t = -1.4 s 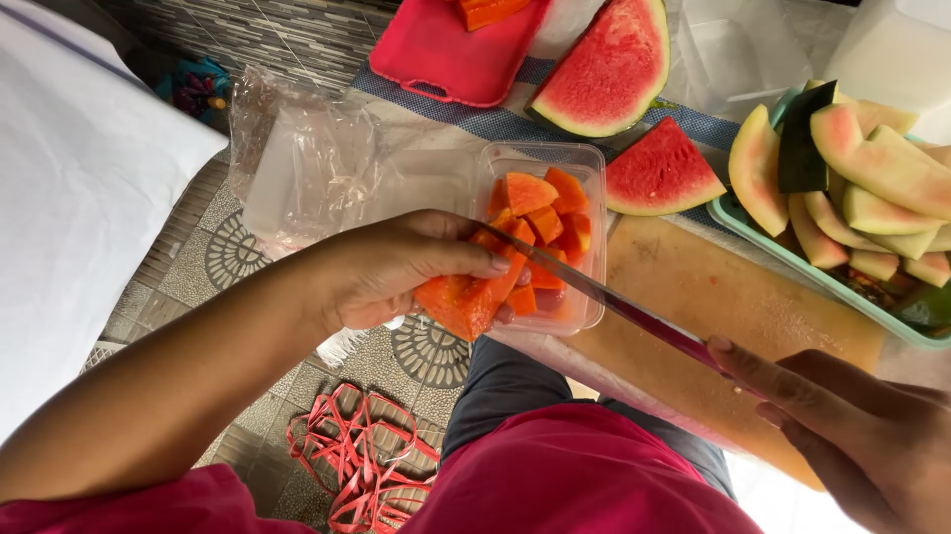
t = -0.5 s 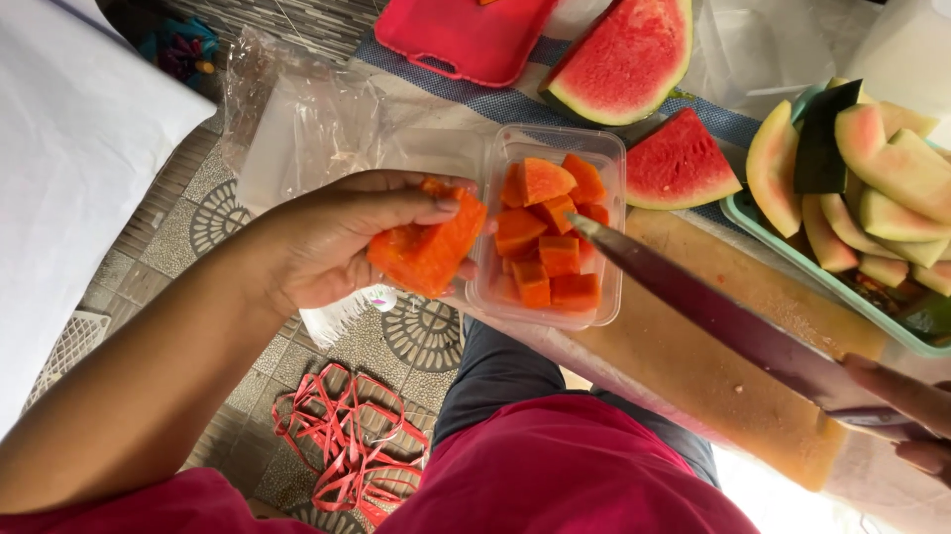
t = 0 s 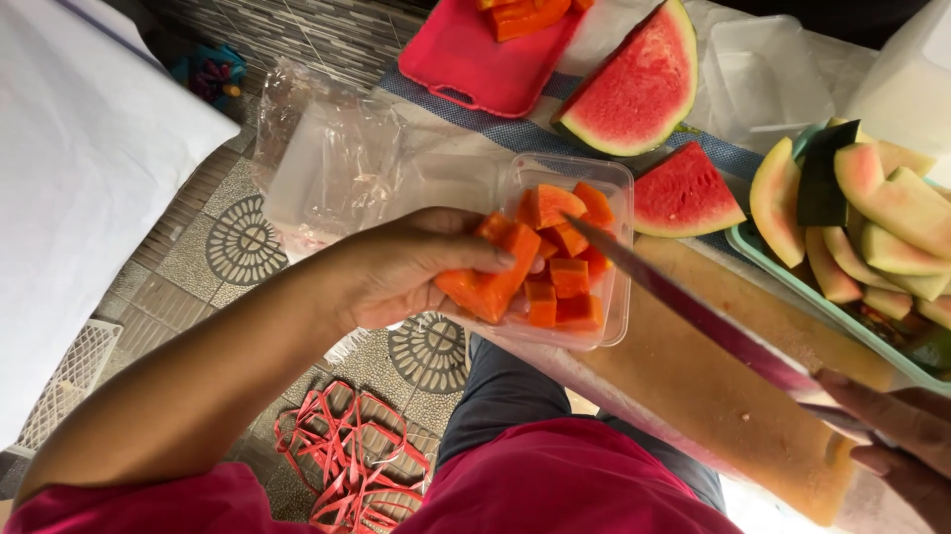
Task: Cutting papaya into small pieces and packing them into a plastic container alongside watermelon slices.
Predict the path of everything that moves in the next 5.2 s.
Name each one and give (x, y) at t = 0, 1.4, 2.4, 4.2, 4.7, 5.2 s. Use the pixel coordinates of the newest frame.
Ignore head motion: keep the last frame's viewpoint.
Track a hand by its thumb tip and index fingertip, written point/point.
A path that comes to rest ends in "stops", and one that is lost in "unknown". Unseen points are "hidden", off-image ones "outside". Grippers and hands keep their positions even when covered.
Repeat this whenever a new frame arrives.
black-handled kitchen knife: (736, 344) (700, 369) (734, 342) (715, 367) stops
clear plastic lid: hidden hidden hidden hidden (844, 108) (866, 154)
short papaya chunk: (484, 274) (455, 242) (503, 84) (508, 78) stops
left hand: (507, 261)/(534, 248) (482, 228)/(497, 201) (516, 63)/(483, 39) (571, 215)/(590, 175) (503, 210)/(562, 204) (555, 192)/(553, 191)
right hand: (863, 453)/(836, 374) (816, 445)/(760, 368) (758, 424)/(752, 382) unknown

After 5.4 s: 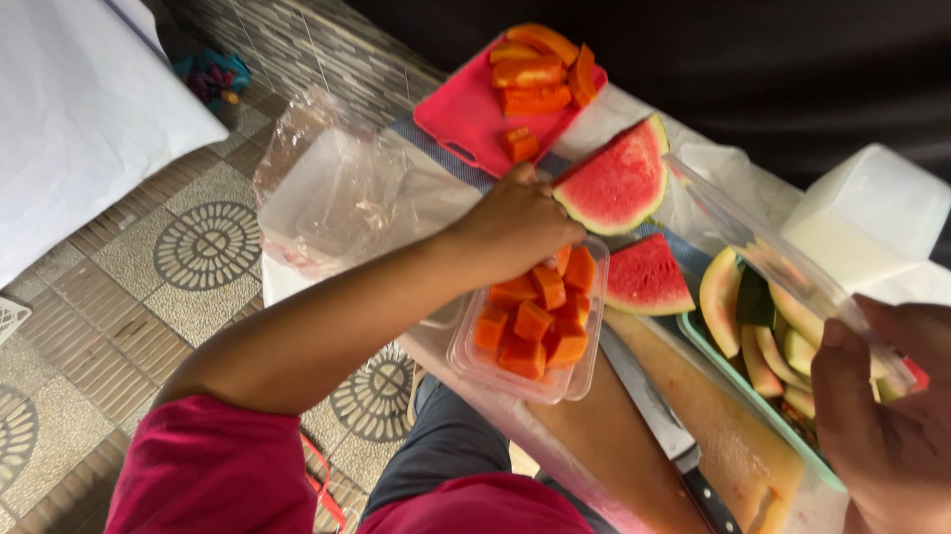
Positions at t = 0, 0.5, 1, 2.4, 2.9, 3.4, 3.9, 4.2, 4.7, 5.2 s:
clear plastic lid: (780, 267) (680, 270) (535, 312) (584, 266) (554, 292) (599, 297) (696, 297) (695, 303) (675, 317) (550, 302)
left hand: (544, 243)/(563, 249) (543, 201)/(566, 192) (493, 289)/(496, 240) (568, 385)/(559, 333) (520, 352)/(508, 330) (537, 356)/(544, 336) (603, 365)/(559, 341) (579, 348)/(556, 323) (556, 346)/(559, 335) (500, 313)/(492, 269)
right hand: (834, 329)/(871, 306) (736, 311)/(729, 315) (521, 433)/(519, 339) (596, 275)/(603, 216) (575, 303)/(581, 232) (643, 251)/(651, 226) (725, 251)/(741, 223) (726, 256)/(742, 228) (710, 260)/(727, 231) (609, 230)/(587, 207)

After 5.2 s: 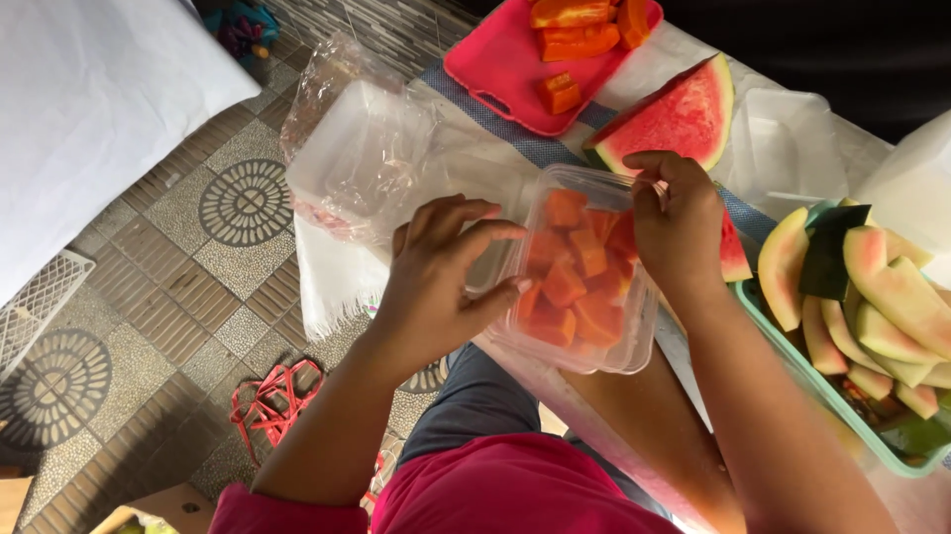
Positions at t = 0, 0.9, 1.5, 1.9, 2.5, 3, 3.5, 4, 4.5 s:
clear plastic lid: (582, 270) (579, 271) (568, 264) (581, 266) (564, 265) stops
left hand: (527, 283)/(520, 235) (509, 275)/(518, 233) (506, 274)/(514, 230) (511, 279)/(518, 235) (518, 240)/(531, 202) (547, 176)/(555, 176) (550, 175)/(561, 179) (542, 173)/(556, 175) (463, 272)/(456, 262)
right hand: (653, 191)/(629, 165) (648, 196)/(621, 190) (560, 252)/(608, 197) (533, 289)/(575, 226) (522, 372)/(560, 246) (518, 362)/(558, 244) (513, 362)/(554, 244) (537, 276)/(592, 189) (614, 252)/(627, 206)

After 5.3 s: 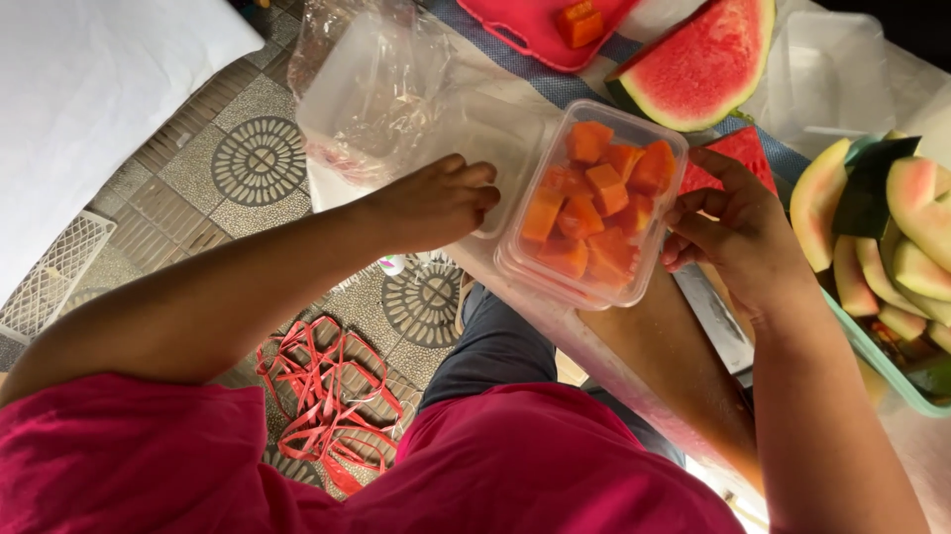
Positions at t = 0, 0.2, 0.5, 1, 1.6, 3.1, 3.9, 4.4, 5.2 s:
black-handled kitchen knife: (725, 338) (725, 338) (725, 338) (725, 338) (765, 321) hidden (919, 252) outside outside
empty clear plastic container: (487, 148) (491, 135) (487, 111) (485, 50) (618, 170) (587, 188) stops
short papaya chunk: (580, 24) (580, 24) (580, 24) (580, 24) (580, 24) (578, 19) outside outside outside
left hand: (459, 224)/(467, 226) (473, 198)/(484, 196) (478, 137)/(479, 127) (481, 42)/(475, 55) (605, 229)/(620, 170) (580, 39)/(587, 2) outside outside outside
right hand: (669, 217)/(678, 155) (668, 217)/(687, 160) (662, 219)/(664, 176) (711, 231)/(733, 168) (740, 408)/(758, 338) unknown

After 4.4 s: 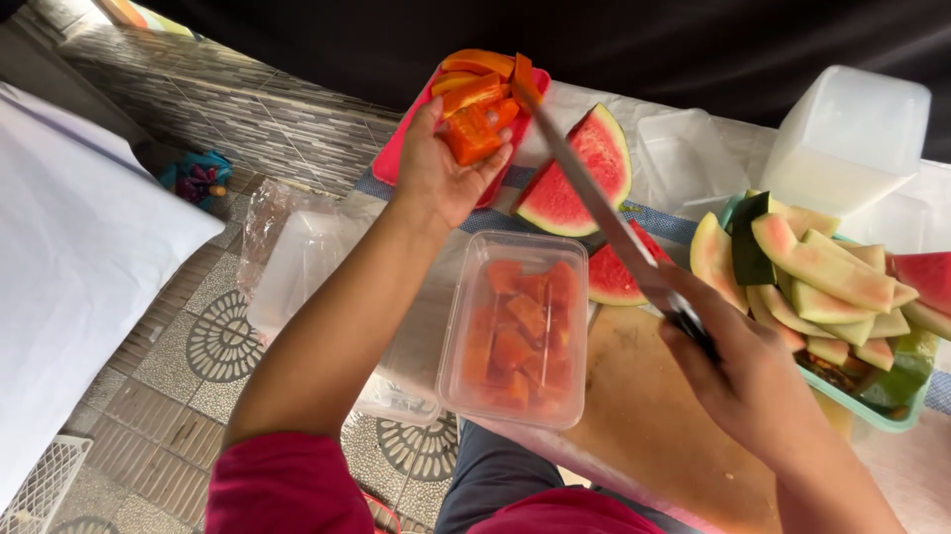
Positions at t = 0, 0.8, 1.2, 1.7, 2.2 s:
black-handled kitchen knife: (617, 230) (572, 275) (590, 361) (661, 375) (669, 411)
short papaya chunk: (473, 135) (490, 181) (486, 247) (564, 238) (542, 307)
left hand: (439, 98)/(482, 105) (458, 157)/(496, 151) (498, 240)/(504, 231) (495, 299)/(469, 235) (552, 354)/(568, 312)
right hand: (676, 335)/(673, 275) (644, 384)/(627, 307) (662, 452)/(629, 366) (752, 474)/(699, 355) (757, 502)/(710, 414)

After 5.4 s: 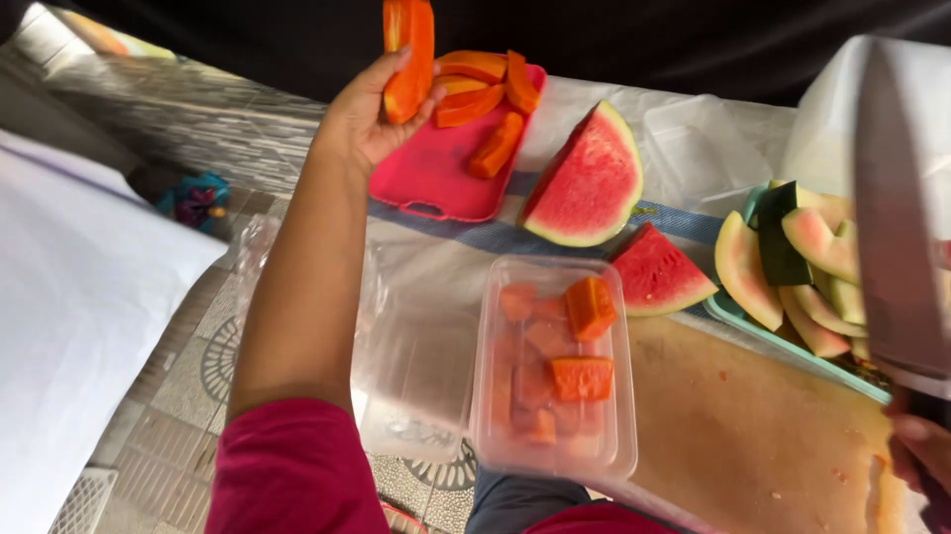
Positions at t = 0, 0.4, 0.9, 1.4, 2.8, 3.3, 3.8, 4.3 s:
black-handled kitchen knife: (903, 282) (771, 312) (695, 410) (677, 417) (680, 432) (686, 431) (690, 418) (703, 419)
long papaya slice: (407, 56) (407, 130) (484, 341) (494, 365) (498, 378) (484, 382) (447, 402) (489, 376)
left hand: (409, 50)/(422, 57) (423, 125)/(422, 128) (510, 377)/(518, 297) (522, 396)/(527, 329) (521, 377)/(532, 366) (518, 369)/(530, 363) (480, 386)/(494, 362) (520, 393)/(529, 356)
right hand: (901, 415)/(886, 414) (822, 430)/(829, 348) outside/(787, 451) outside/(778, 468) outside/(762, 448) (799, 509)/(727, 421) (832, 510)/(754, 415) outside/(811, 452)

